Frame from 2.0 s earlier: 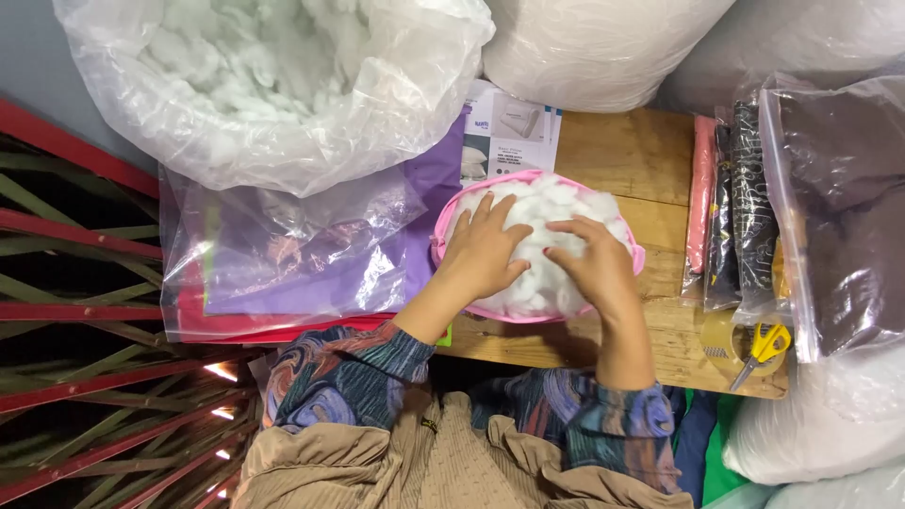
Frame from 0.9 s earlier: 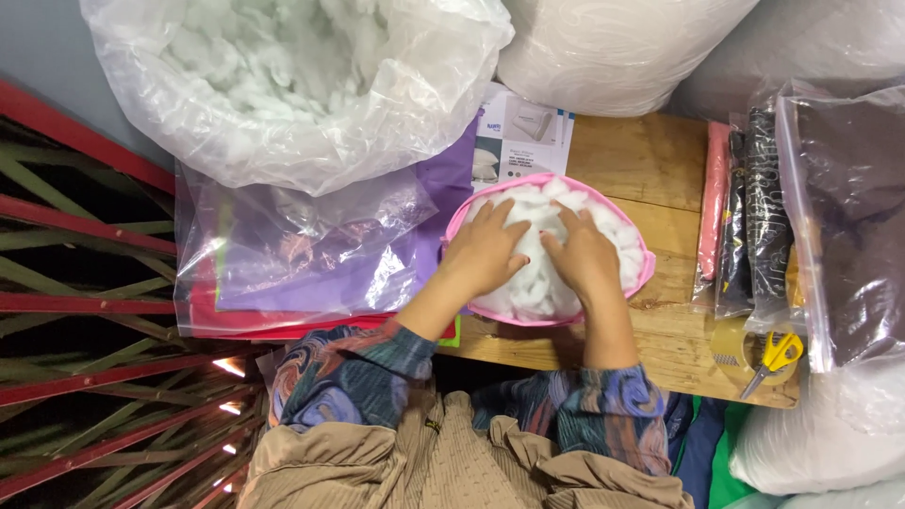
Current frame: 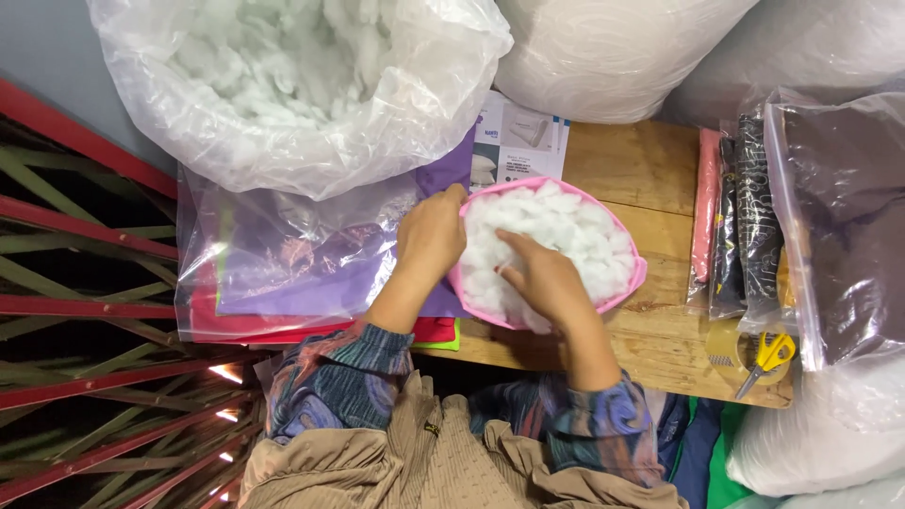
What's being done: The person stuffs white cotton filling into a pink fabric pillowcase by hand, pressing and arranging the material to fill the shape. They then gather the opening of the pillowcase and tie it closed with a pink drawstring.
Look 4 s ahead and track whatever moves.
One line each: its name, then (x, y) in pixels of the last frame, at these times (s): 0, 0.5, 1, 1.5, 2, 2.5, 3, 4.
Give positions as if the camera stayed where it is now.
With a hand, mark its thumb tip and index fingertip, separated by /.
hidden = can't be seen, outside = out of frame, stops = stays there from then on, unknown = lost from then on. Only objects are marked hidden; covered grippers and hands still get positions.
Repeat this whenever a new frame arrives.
left hand: (456, 219)/(462, 207) (515, 254)/(526, 228) (529, 254)/(533, 224) (561, 283)/(567, 246) (539, 232)/(542, 199) (545, 246)/(549, 213) (549, 250)/(555, 223) (561, 238)/(560, 203)
right hand: (504, 271)/(496, 231) (535, 263)/(553, 219) (586, 239)/(590, 203) (600, 213)/(587, 195) (548, 243)/(550, 220) (602, 220)/(598, 234) (567, 234)/(570, 215) (573, 218)/(583, 218)

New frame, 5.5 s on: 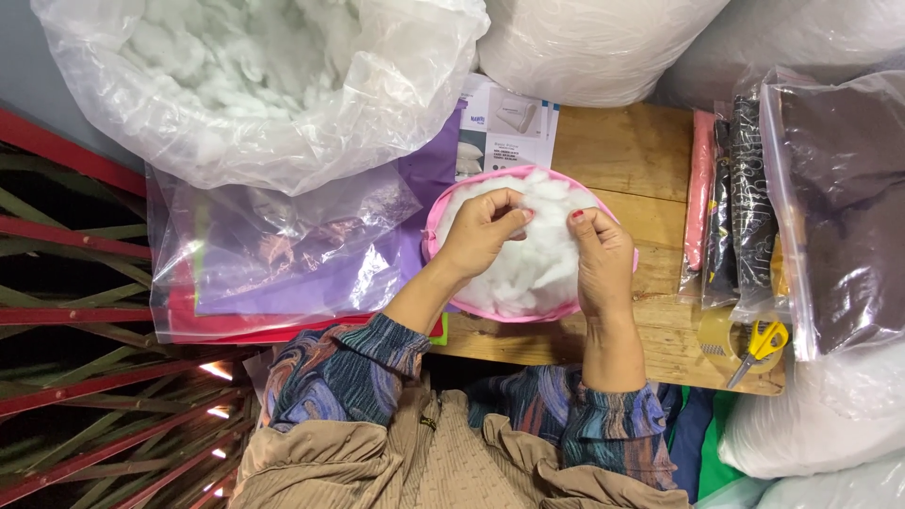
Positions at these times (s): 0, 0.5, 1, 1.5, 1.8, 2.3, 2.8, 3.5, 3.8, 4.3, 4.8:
left hand: (529, 213)/(536, 208) (532, 223)/(536, 203) (506, 283)/(510, 231) (523, 267)/(522, 232) (528, 240)/(523, 200) (509, 271)/(505, 219) (517, 268)/(518, 223) (505, 295)/(509, 231) (508, 293)/(510, 231) (514, 238)/(512, 207) (505, 263)/(502, 218)
right hand: (582, 211)/(576, 228) (606, 205)/(611, 203) (514, 281)/(518, 246) (535, 283)/(531, 247) (587, 225)/(591, 201) (509, 245)/(524, 215) (527, 256)/(533, 211) (520, 297)/(523, 236) (527, 291)/(529, 232) (575, 248)/(566, 220) (512, 231)/(521, 200)

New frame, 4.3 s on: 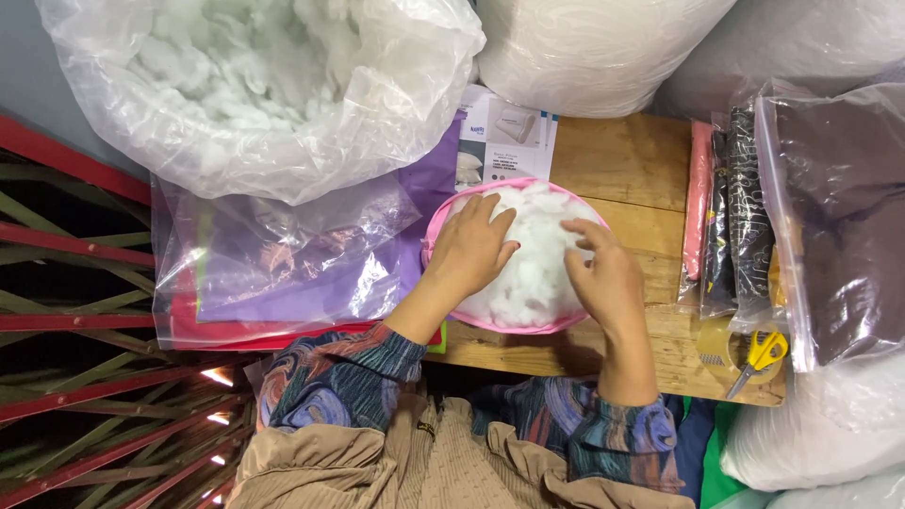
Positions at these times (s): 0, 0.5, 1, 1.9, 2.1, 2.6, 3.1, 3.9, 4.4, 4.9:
left hand: (513, 245)/(511, 213) (505, 269)/(502, 225) (508, 262)/(501, 221) (453, 233)/(457, 219) (461, 233)/(464, 206) (524, 251)/(532, 219) (510, 274)/(507, 233) (483, 303)/(509, 238) (522, 287)/(523, 242) (467, 204)/(469, 181)
right hand: (573, 254)/(564, 227) (512, 238)/(520, 207) (521, 225)/(535, 195) (468, 270)/(466, 236) (475, 267)/(469, 235) (539, 234)/(550, 201) (523, 263)/(526, 227) (529, 300)/(528, 242) (542, 280)/(540, 233) (484, 240)/(485, 213)

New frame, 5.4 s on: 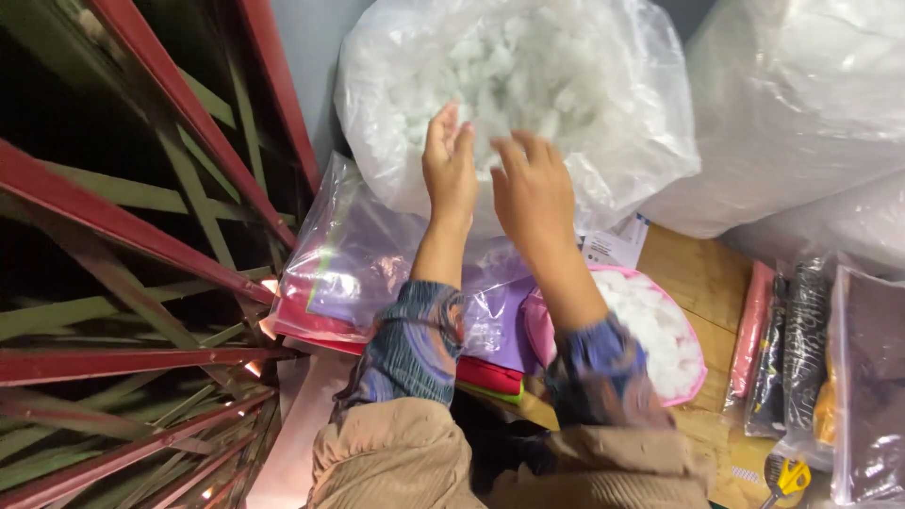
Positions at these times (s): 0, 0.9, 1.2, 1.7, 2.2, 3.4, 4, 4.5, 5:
handful of white cotton filling: hidden (536, 171) (545, 232) (629, 307) (662, 321) (640, 305) (645, 308) (647, 306) (631, 317)
left hand: (467, 125)/(454, 104) (525, 165)/(521, 151) (537, 224)/(527, 218) (626, 303)/(633, 291) (664, 325)/(667, 308) (625, 298)/(609, 278) (658, 336)/(649, 308) (666, 330)/(659, 304) (608, 331)/(615, 316)
right hand: (500, 168)/(497, 142) (537, 180)/(532, 152) (542, 252)/(559, 215) (661, 309)/(657, 286) (682, 334)/(672, 322) (657, 326)/(697, 306) (647, 324)/(687, 303) (655, 323)/(667, 314) (655, 330)/(662, 319)

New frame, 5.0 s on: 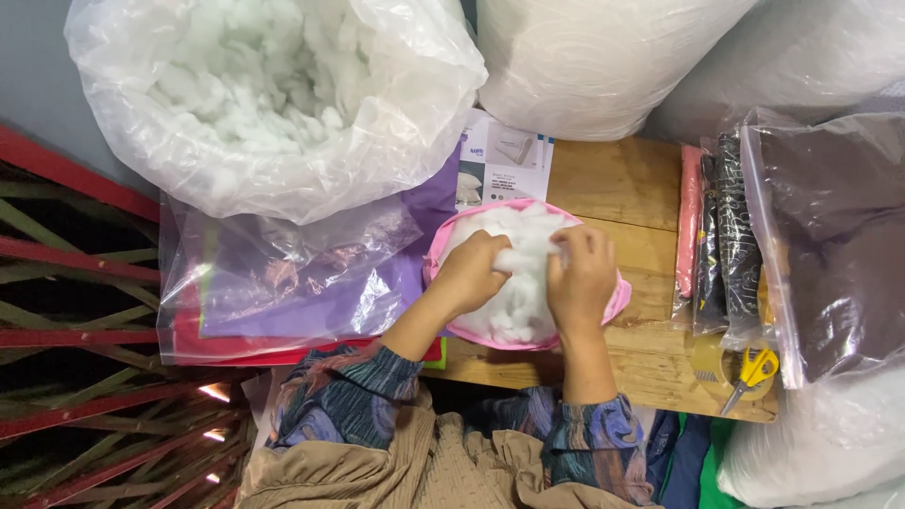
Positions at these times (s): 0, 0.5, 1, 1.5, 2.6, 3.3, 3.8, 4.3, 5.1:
handful of white cotton filling: (526, 252) (508, 240) (515, 241) (521, 234) (525, 238) (528, 235) (462, 194) (531, 262) hidden
left hand: (504, 273)/(511, 255) (510, 264)/(512, 237) (509, 263)/(523, 220) (522, 253)/(521, 224) (522, 249)/(523, 231) (522, 241)/(519, 236) (471, 193)/(467, 198) (517, 279)/(524, 269) (442, 231)/(456, 221)
right hand: (557, 257)/(555, 244) (548, 272)/(535, 236) (533, 256)/(538, 245) (560, 244)/(560, 239) (559, 246)/(561, 245) (547, 253)/(550, 246) (620, 242)/(626, 242) (538, 265)/(548, 261) (462, 270)/(460, 263)

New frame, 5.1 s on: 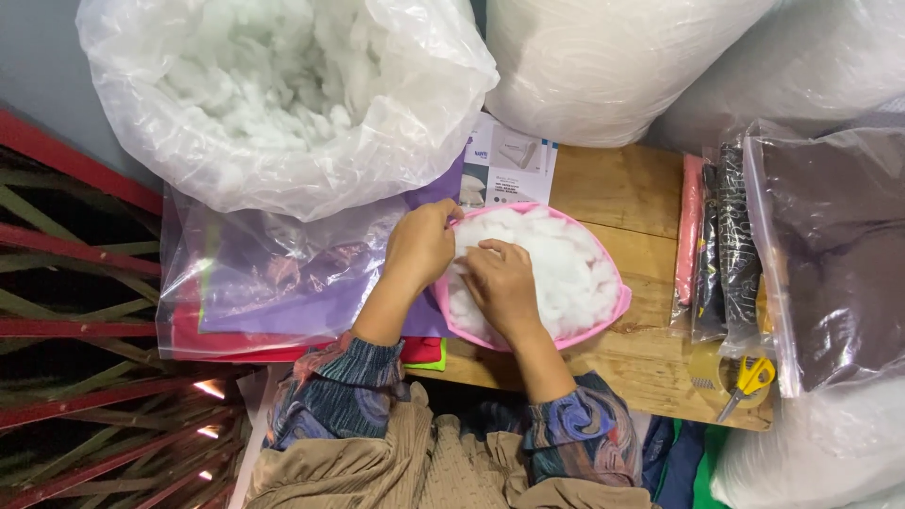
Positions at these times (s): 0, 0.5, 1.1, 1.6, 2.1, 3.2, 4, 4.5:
left hand: (447, 231)/(461, 221) (458, 271)/(474, 260) (511, 279)/(513, 262) (508, 247)/(513, 230) (506, 211)/(523, 220) (494, 284)/(483, 275) (505, 286)/(508, 253) (502, 300)/(503, 253)
right hand: (465, 270)/(463, 263) (539, 257)/(537, 244) (520, 259)/(521, 235) (546, 249)/(550, 229) (561, 245)/(562, 221) (560, 292)/(563, 294) (534, 306)/(535, 310) (526, 326)/(522, 258)

